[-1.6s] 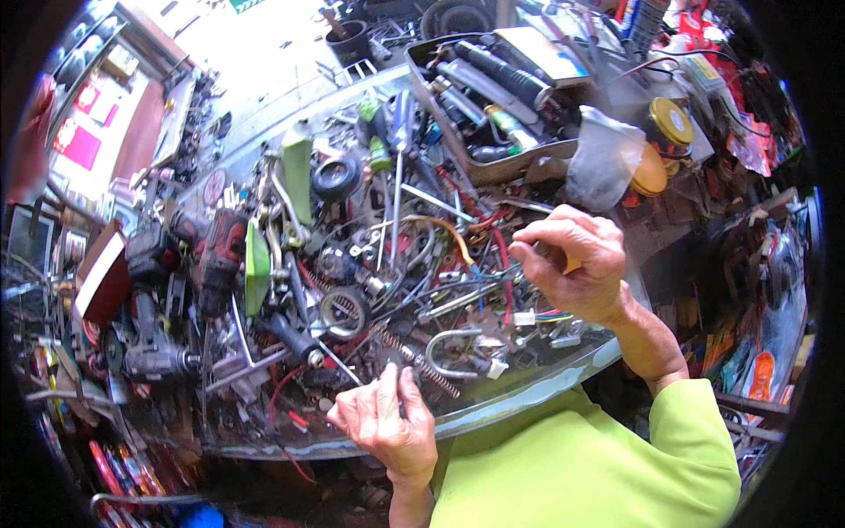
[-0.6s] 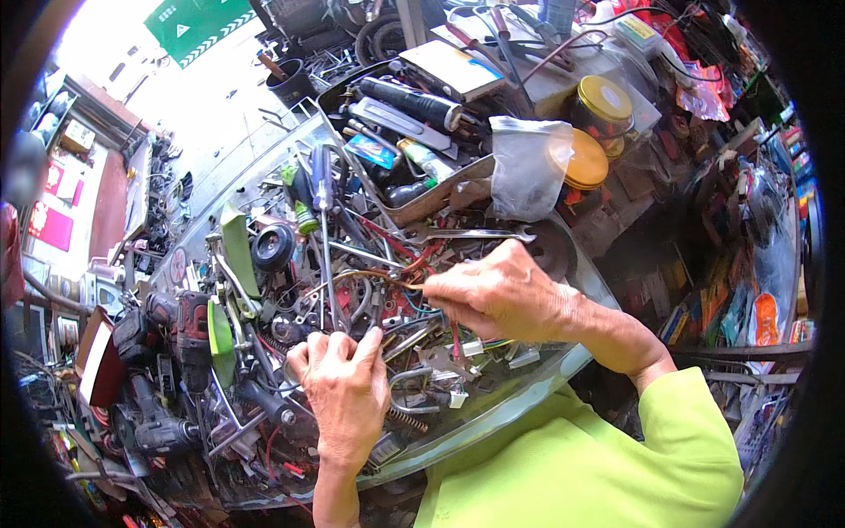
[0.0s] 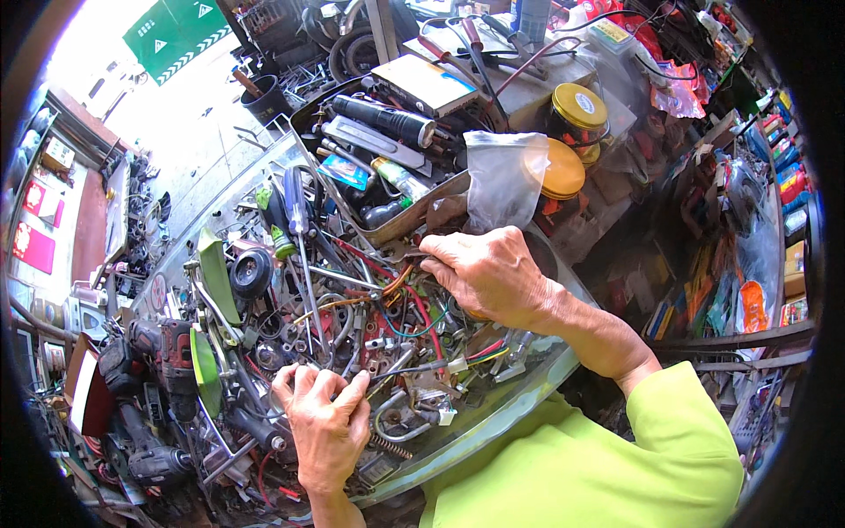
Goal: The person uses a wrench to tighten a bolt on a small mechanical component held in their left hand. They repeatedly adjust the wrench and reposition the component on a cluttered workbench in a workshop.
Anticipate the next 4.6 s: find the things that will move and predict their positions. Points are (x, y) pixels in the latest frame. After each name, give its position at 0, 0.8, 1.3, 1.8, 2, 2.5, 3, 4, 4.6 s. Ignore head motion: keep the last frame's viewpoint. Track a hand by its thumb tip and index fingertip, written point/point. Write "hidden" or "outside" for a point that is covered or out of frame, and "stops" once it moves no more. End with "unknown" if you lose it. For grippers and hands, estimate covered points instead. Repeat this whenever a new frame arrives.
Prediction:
small metal bolt-like component: hidden hidden hidden hidden hidden (405, 361) (387, 369) (370, 347) (371, 346)
small round jar with orange lid: (488, 291) (488, 291) (488, 291) (488, 291) (488, 291) (488, 291) (488, 291) (481, 295) (504, 314)
left hand: (360, 397)/(368, 377) (379, 359)/(395, 338) (390, 347)/(389, 336) (395, 349)/(395, 335) (392, 350)/(394, 337) (407, 375)/(398, 353) (391, 379)/(372, 362) (368, 374)/(356, 362) (374, 372)/(362, 361)
right hand: (429, 270)/(428, 247) (406, 289)/(418, 278) (412, 304)/(431, 297) (430, 374)/(425, 353) (431, 361)/(426, 337) (433, 373)/(428, 345) (413, 367)/(427, 358) (479, 279)/(494, 239) (499, 342)/(504, 296)

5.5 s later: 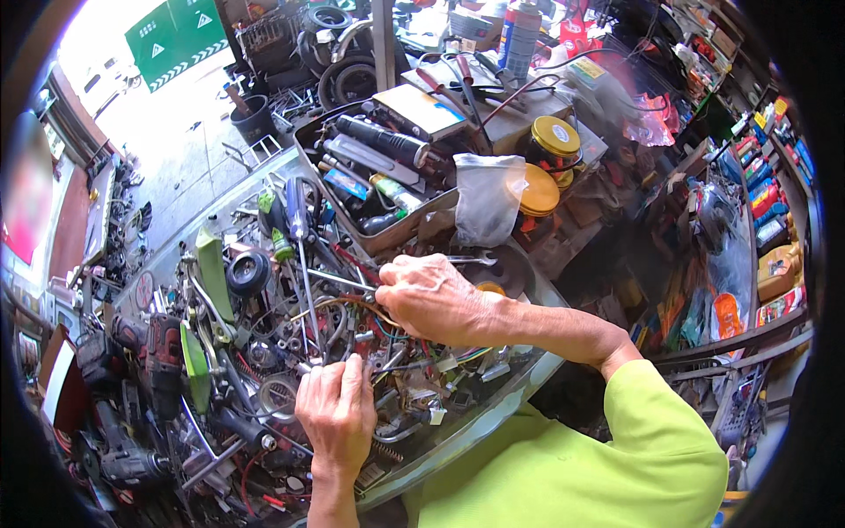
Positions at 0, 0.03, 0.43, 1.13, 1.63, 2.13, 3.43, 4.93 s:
small metal bolt-like component: (363, 345) (363, 345) (363, 345) (362, 343) (364, 348) (363, 348) (287, 380) (393, 362)
left hand: (365, 374)/(357, 360) (365, 374)/(357, 359) (363, 375)/(356, 357) (358, 379)/(359, 354) (367, 378)/(353, 366) (375, 383)/(369, 362) (299, 376)/(277, 367) (380, 386)/(381, 371)
right hand: (394, 311)/(396, 303) (393, 312)/(395, 304) (389, 317)/(391, 310) (405, 302)/(393, 284) (394, 312)/(392, 298) (387, 382)/(379, 362) (447, 340)/(443, 327) (405, 304)/(406, 286)

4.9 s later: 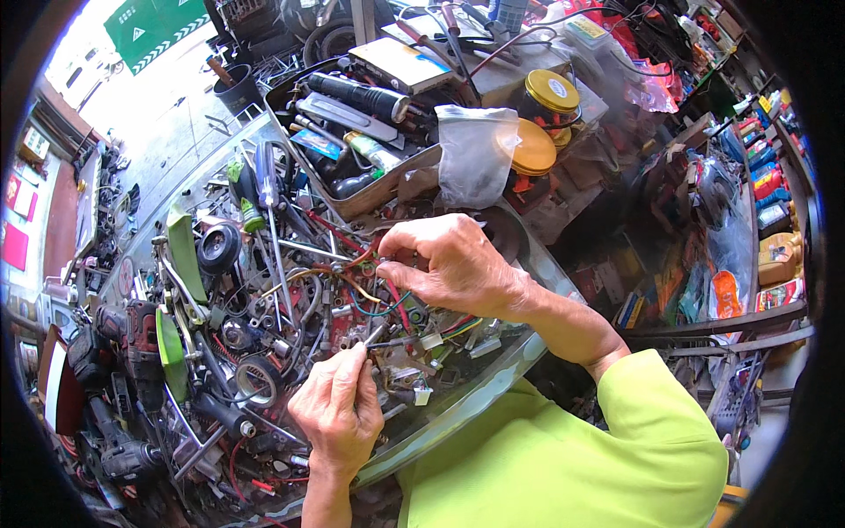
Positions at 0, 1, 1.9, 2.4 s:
small metal bolt-like component: (374, 337) (306, 346) (318, 341) (324, 339)
left hand: (360, 363)/(360, 347) (306, 371)/(297, 355) (316, 368)/(309, 353) (325, 369)/(322, 353)
right hand: (385, 272)/(386, 252) (405, 348)/(404, 330) (386, 367)/(392, 355) (440, 279)/(446, 251)

